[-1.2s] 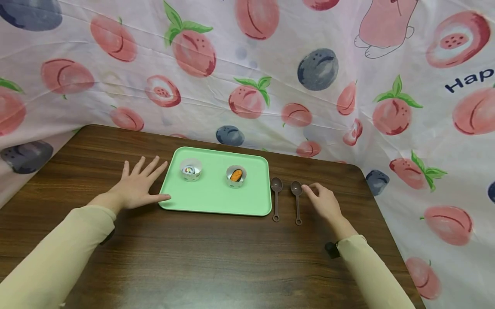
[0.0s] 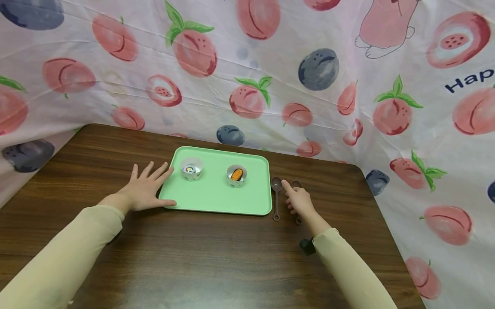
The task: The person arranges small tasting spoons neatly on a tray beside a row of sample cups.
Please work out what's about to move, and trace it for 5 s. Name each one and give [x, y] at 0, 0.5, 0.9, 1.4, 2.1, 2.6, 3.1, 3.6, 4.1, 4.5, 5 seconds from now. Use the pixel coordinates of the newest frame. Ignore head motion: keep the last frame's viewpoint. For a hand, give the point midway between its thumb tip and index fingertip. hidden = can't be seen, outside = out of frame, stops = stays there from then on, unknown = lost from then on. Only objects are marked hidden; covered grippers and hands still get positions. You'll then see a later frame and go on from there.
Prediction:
brown plastic spoon: [277, 199] [277, 199] [277, 199] [276, 199] [277, 197] [277, 193] [275, 191] [272, 188] [262, 184] [253, 182] [241, 180]
right hand: [270, 187] [266, 189] [262, 195] [262, 196] [263, 193] [264, 189] [262, 187] [258, 185] [249, 180] [240, 178] [229, 176]

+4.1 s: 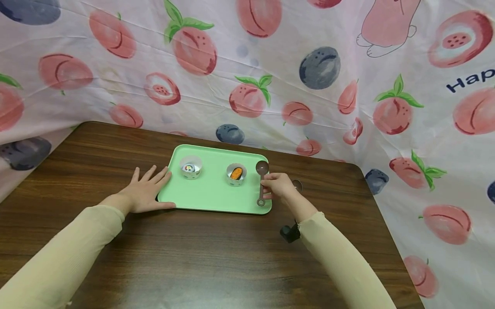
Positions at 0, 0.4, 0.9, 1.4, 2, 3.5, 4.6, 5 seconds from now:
brown plastic spoon: [261, 184] [253, 181] [241, 179] [232, 178] [223, 180] [212, 184] stops
right hand: [249, 180] [239, 177] [228, 175] [220, 175] [211, 177] [199, 182] [198, 189] [203, 180]

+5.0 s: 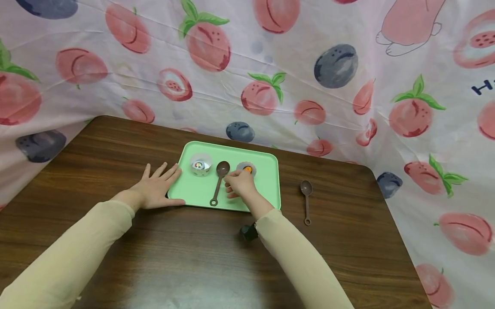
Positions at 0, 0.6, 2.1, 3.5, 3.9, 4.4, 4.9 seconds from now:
brown plastic spoon: [307, 203] [307, 203] [307, 203] [304, 201] [304, 198] [302, 195] [299, 192]
right hand: [213, 178] [248, 164] [299, 190] [290, 194] [288, 192] [287, 189] [284, 186]

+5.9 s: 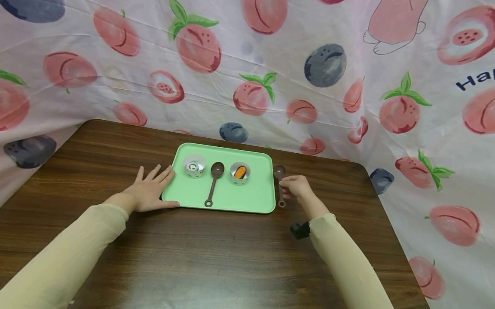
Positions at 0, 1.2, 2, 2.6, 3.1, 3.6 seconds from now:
brown plastic spoon: [281, 186] [266, 188] [260, 188] stops
right hand: [267, 182] [253, 184] [247, 184] stops

